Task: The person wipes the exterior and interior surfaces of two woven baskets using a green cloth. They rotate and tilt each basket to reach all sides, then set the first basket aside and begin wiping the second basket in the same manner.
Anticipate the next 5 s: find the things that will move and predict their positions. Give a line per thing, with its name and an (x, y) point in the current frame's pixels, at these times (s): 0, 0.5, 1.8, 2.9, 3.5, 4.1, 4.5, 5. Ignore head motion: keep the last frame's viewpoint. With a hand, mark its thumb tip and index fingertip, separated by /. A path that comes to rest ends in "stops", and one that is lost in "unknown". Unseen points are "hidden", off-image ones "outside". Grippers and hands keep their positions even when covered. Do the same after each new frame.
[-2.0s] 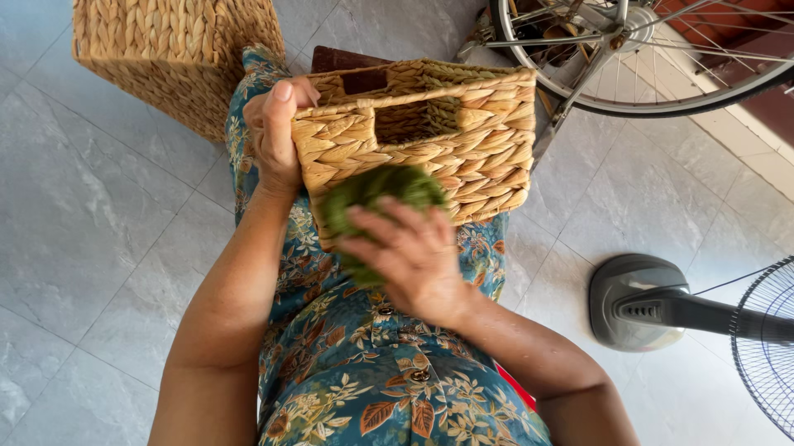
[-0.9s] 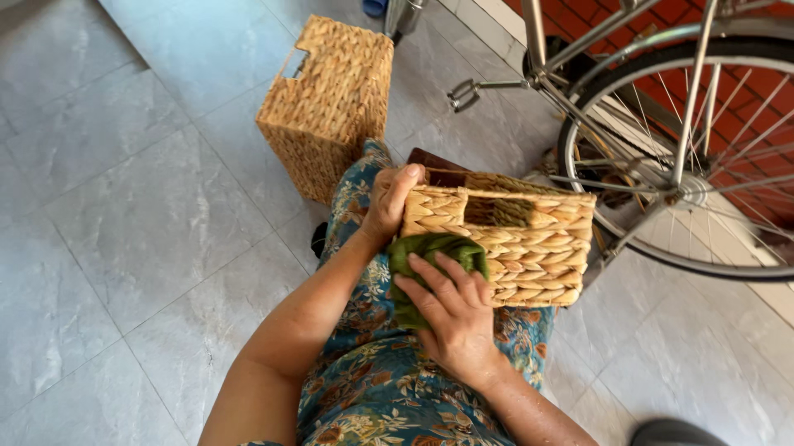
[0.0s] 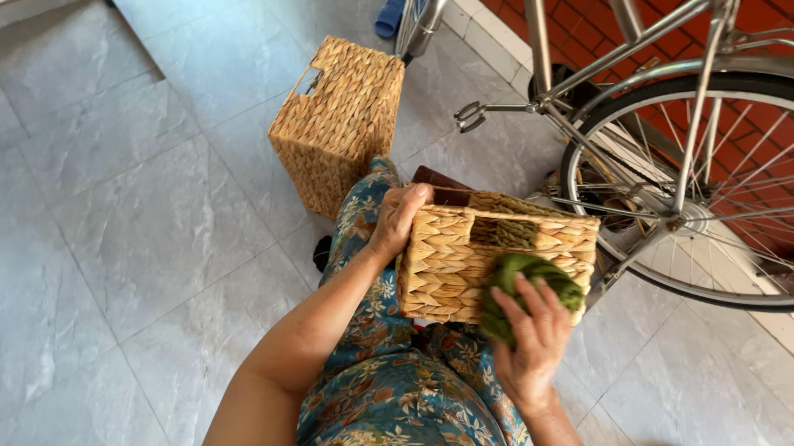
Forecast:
woven basket: (499, 258) (500, 253) (488, 262) (485, 252) (487, 245) stops
green cloth: (527, 291) (433, 287) (590, 287) (534, 274) (572, 270) (411, 266) (567, 263) (445, 229)
left hand: (422, 187)/(418, 213) (419, 190)/(423, 209) (416, 192)/(424, 211) (412, 184)/(417, 205) (411, 183)/(414, 206) (413, 196)/(405, 194) (407, 188)/(404, 209) (398, 178)/(404, 203)
right hand: (491, 320)/(495, 293) (440, 332)/(415, 304) (582, 319)/(582, 287) (508, 315)/(511, 277) (562, 303)/(552, 276) (404, 313)/(388, 286) (557, 298)/(548, 268) (420, 271)/(413, 225)

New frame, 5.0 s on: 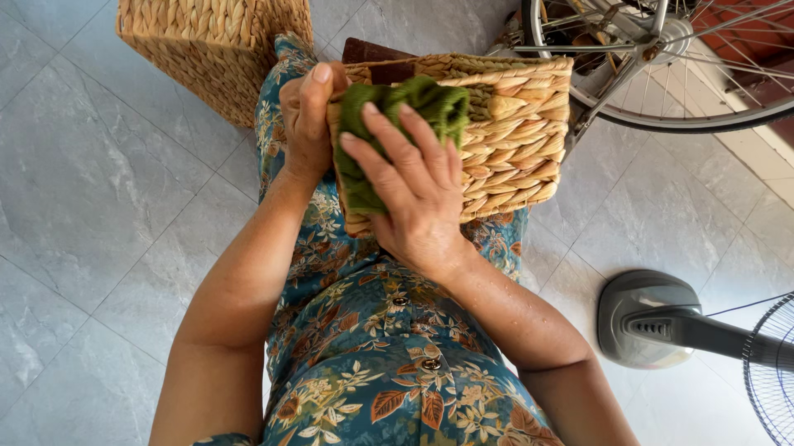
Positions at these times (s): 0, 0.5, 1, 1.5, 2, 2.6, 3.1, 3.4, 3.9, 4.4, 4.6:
woven basket: (457, 139) (453, 142) (461, 144) (459, 141) (457, 143) (478, 158) (459, 147) (422, 154) (463, 114) (430, 132) (430, 134)
green cloth: (397, 134) (496, 132) (427, 203) (495, 197) (399, 206) (570, 186) (601, 184) (573, 184) (605, 190) (567, 183) (514, 122)
left hand: (319, 70)/(340, 105) (342, 74)/(348, 107) (341, 78)/(352, 87) (341, 79)/(355, 103) (336, 82)/(356, 113) (388, 87)/(392, 111) (609, 106)/(566, 96) (571, 39)/(529, 47) outside/(341, 41) (325, 60)/(321, 88) (324, 65)/(320, 89)
right hand: (378, 195)/(351, 140) (511, 177)/(485, 150) (436, 254)/(407, 233) (509, 233)/(493, 218) (405, 261)/(373, 239) (568, 224)/(567, 207) (599, 196)/(630, 172) (585, 193)/(592, 166) (638, 185)/(620, 161) (598, 173)/(597, 155) (510, 150)/(522, 114)

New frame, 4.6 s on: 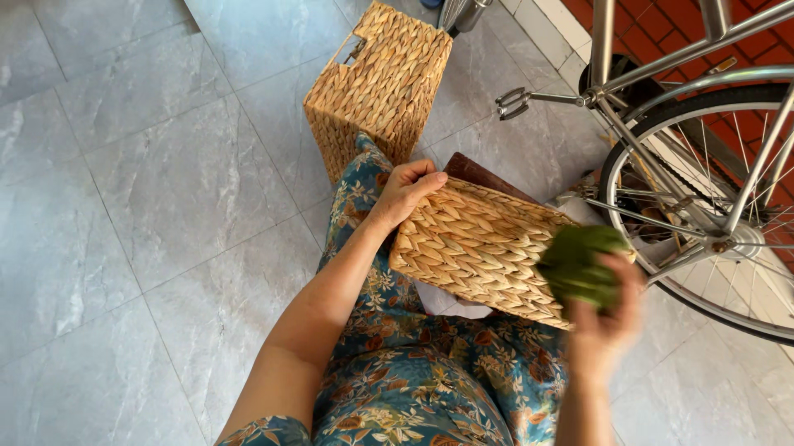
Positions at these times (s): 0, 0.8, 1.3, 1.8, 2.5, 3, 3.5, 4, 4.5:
green cloth: (583, 266) (582, 261) (441, 216) (588, 285) (497, 280) (483, 270) (518, 270) (510, 251) (518, 239)
left hand: (443, 176)/(431, 190) (429, 167)/(416, 185) (425, 163)/(415, 181) (426, 166)/(419, 184) (428, 162)/(439, 178) (423, 164)/(436, 181) (423, 164)/(431, 180) stops
right hand: (574, 288)/(592, 263) (565, 296)/(566, 258) (421, 257)/(415, 222) (557, 319)/(558, 281) (495, 316)/(476, 303) (462, 301)/(456, 276) (517, 308)/(501, 285) (482, 283)/(481, 254) (507, 268)/(502, 240)

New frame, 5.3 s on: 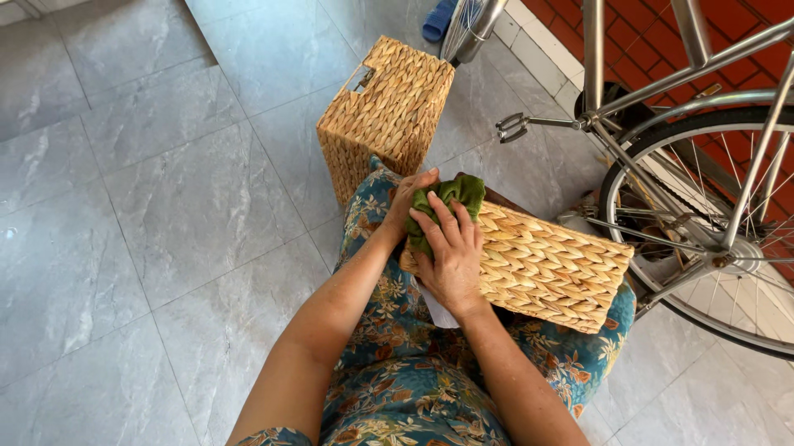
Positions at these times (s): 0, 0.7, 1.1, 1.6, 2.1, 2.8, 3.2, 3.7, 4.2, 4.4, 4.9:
woven basket: (519, 263) (516, 257) (512, 261) (506, 262) (520, 268) (514, 253) stops
green cloth: (447, 207) (531, 252) (433, 233) (596, 291) (460, 257) (458, 247) (458, 247) (458, 245) (458, 242) (481, 249) (542, 265)
left hand: (433, 172)/(432, 191) (433, 172)/(434, 193) (425, 175)/(432, 193) (426, 180)/(435, 199) (443, 179)/(446, 174) outside outside outside outside (545, 254)/(577, 246) (429, 194)/(431, 168)
right hand: (426, 254)/(418, 215) (496, 279)/(500, 252) (423, 284)/(410, 258) (572, 329)/(577, 299) (446, 305)/(434, 278) (448, 298)/(434, 271) (446, 294)/(435, 271) (446, 294)/(434, 270) (449, 293)/(434, 268) (484, 296)/(478, 270) (502, 295)/(508, 274)

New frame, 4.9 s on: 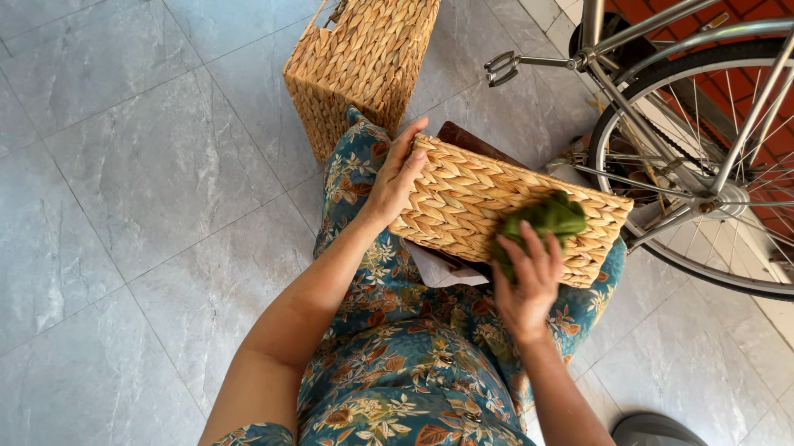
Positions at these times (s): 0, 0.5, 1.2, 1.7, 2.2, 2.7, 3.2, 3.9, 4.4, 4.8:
green cloth: (540, 229) (469, 218) (425, 202) (609, 261) (432, 183) (600, 236) (432, 179) (547, 238) (474, 242) (614, 296)
left hand: (421, 152)/(423, 122) (408, 147)/(423, 131) (408, 149)/(426, 131) (410, 153)/(424, 135) (406, 150)/(424, 135) (409, 149)/(424, 133) (409, 150)/(427, 136) (411, 153)/(426, 139) (413, 153)/(426, 137) (411, 155)/(420, 128)
right hand: (497, 260)/(504, 239) (461, 262)/(451, 242) (404, 251)/(398, 222) (584, 281)/(599, 259) (404, 233)/(405, 201) (574, 264)/(591, 232) (407, 232)/(405, 192) (526, 279)/(535, 252) (467, 287)/(472, 254) (612, 306)/(637, 286)

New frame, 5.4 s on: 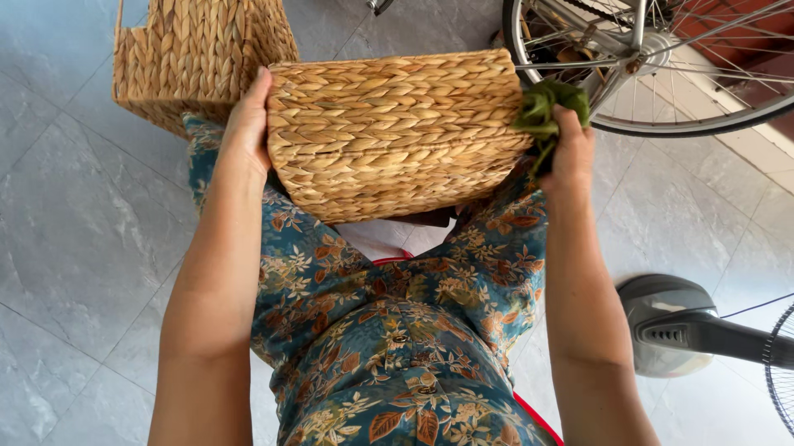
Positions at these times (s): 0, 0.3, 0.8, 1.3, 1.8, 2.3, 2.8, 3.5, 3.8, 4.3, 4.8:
woven basket: (397, 134) (415, 115) (404, 124) (409, 122) (400, 122) stops
green cloth: (550, 116) (559, 123) (540, 103) (306, 74) (524, 89) (333, 107) (416, 148) (469, 176) (310, 186) (476, 178) (315, 158)
left hand: (252, 54)/(291, 71) (265, 93)/(274, 47) (292, 71)/(275, 43) (299, 81)/(276, 35) (287, 71)/(281, 34) (275, 73)/(270, 35) (286, 75)/(281, 40) (292, 78)/(277, 36) (286, 74)/(275, 35) (289, 74)/(277, 37) (277, 74)/(271, 37)
right hand: (567, 103)/(557, 98) (563, 106)/(551, 91) (544, 105)/(553, 88) (313, 152)/(284, 100) (523, 132)/(533, 88) (352, 164)/(325, 122) (404, 193)/(405, 169) (473, 212)/(473, 190) (323, 234)/(311, 207) (478, 214)/(483, 183) (324, 211)/(307, 178)

